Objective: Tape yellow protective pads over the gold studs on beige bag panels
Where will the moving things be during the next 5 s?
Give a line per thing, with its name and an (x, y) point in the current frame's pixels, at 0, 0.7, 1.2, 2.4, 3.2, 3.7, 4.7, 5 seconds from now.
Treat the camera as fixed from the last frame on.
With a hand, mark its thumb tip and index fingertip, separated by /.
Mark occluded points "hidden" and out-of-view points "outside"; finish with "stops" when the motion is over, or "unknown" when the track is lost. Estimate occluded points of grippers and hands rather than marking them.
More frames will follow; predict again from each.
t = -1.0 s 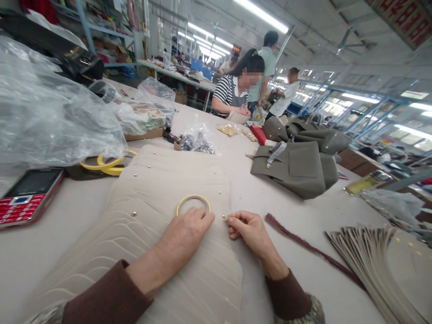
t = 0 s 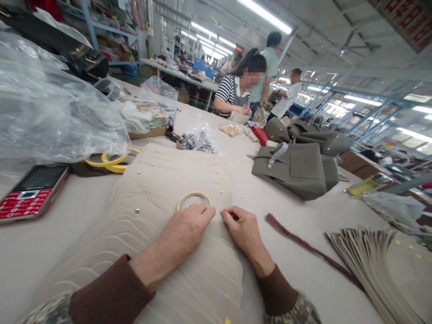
yellow tape roll: (195, 207) (203, 212) (203, 210) (194, 212) (201, 210) (203, 214) (190, 205) (189, 205)
left hand: (204, 220)/(207, 224) (212, 223)/(215, 219) (213, 219)/(212, 225) (204, 225)/(206, 231) (207, 225)/(209, 230) (212, 227)/(221, 215) (199, 218)/(202, 222) (198, 218)/(202, 222)
right hand: (226, 214)/(222, 218) (224, 223)/(216, 225) (229, 213)/(229, 218) (226, 232)/(222, 225) (221, 240)/(222, 251) (224, 227)/(218, 227) (226, 215)/(225, 221) (226, 216)/(224, 215)

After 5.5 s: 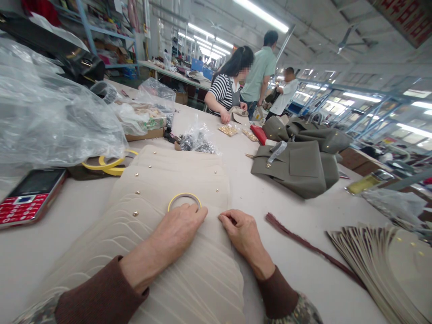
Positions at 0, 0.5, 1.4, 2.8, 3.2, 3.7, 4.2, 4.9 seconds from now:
yellow tape roll: (184, 208) (196, 211) (190, 204) (189, 206) (196, 209) (195, 210) (195, 208) (185, 205)
left hand: (198, 219)/(199, 223) (207, 221)/(216, 208) (204, 218)/(204, 221) (200, 218)/(202, 224) (208, 218)/(213, 211) (206, 220)/(207, 223) (206, 216)/(207, 221) (197, 217)/(200, 220)
right hand: (224, 218)/(220, 221) (222, 222)/(216, 218) (225, 215)/(224, 219) (217, 225)/(217, 234) (221, 219)/(215, 214) (219, 220)/(212, 223) (220, 208)/(221, 213) (219, 209)/(220, 207)

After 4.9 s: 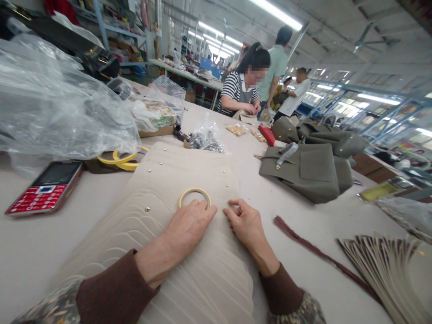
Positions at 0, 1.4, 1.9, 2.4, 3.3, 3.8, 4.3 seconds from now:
yellow tape roll: (194, 202) (206, 209) (208, 207) (198, 201) (201, 204) stops
left hand: (206, 216)/(209, 219) (218, 217)/(224, 210) (218, 218)/(218, 224) (211, 215)/(212, 218) (213, 215)/(215, 219) (217, 216)/(225, 204) (215, 212)/(214, 220)
right hand: (228, 209)/(228, 207) (228, 218)/(221, 219) (229, 212)/(228, 216) (230, 210)/(228, 216) (229, 214)/(223, 217) (228, 216)/(222, 213) (226, 215)/(222, 218)

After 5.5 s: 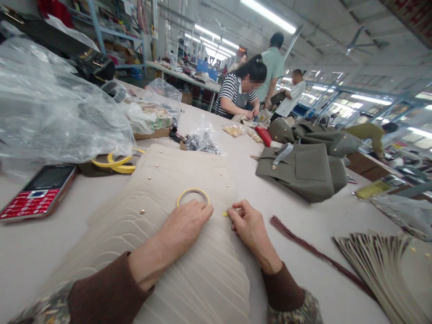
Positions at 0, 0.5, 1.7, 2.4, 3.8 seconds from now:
yellow tape roll: (193, 202) (194, 202) (202, 207) (193, 203) (202, 208)
left hand: (205, 217)/(206, 221) (207, 215)/(208, 220) (214, 214)/(214, 221) (207, 214)/(207, 219) (215, 216)/(215, 219)
right hand: (229, 212)/(229, 210) (224, 216)/(222, 223) (229, 208)/(228, 213) (230, 210)/(230, 208) (226, 218)/(219, 219)

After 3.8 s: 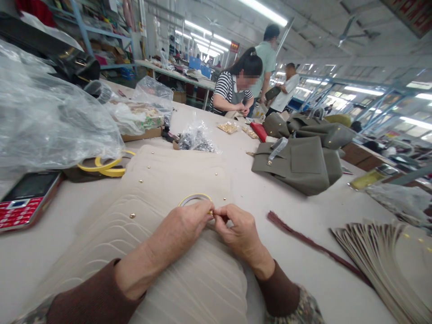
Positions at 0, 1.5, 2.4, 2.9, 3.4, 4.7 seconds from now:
yellow tape roll: (196, 208) (190, 202) (190, 203) (190, 203) hidden (189, 200)
stack of beige studded bag panels: (173, 199) (173, 199) (173, 199) (173, 199) (176, 189) (174, 199)
left hand: (210, 216)/(210, 219) (203, 212)/(206, 213) (201, 215)/(203, 218) (197, 216)/(202, 219) unknown
right hand: (221, 217)/(214, 218) (226, 206)/(226, 209) (225, 211)/(223, 210) (225, 212)/(222, 216) (220, 220)/(217, 221) (230, 195)/(228, 200)

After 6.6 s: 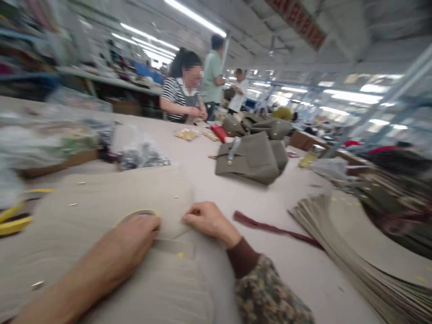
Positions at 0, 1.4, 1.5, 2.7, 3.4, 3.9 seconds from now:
yellow tape roll: (138, 225) (130, 224) (131, 225) (129, 225) (130, 226) (139, 216)
stack of beige studded bag panels: (108, 229) (96, 239) stops
left hand: (164, 230)/(163, 232) (147, 233)/(154, 215) (149, 234)/(155, 221) (143, 236)/(150, 237) (145, 234)/(148, 238) (143, 231)/(153, 224)
right hand: (179, 219)/(178, 222) (158, 229)/(149, 227) (159, 228)/(150, 235) (174, 215)/(175, 219) (174, 213)/(172, 216) (177, 226)/(174, 227)

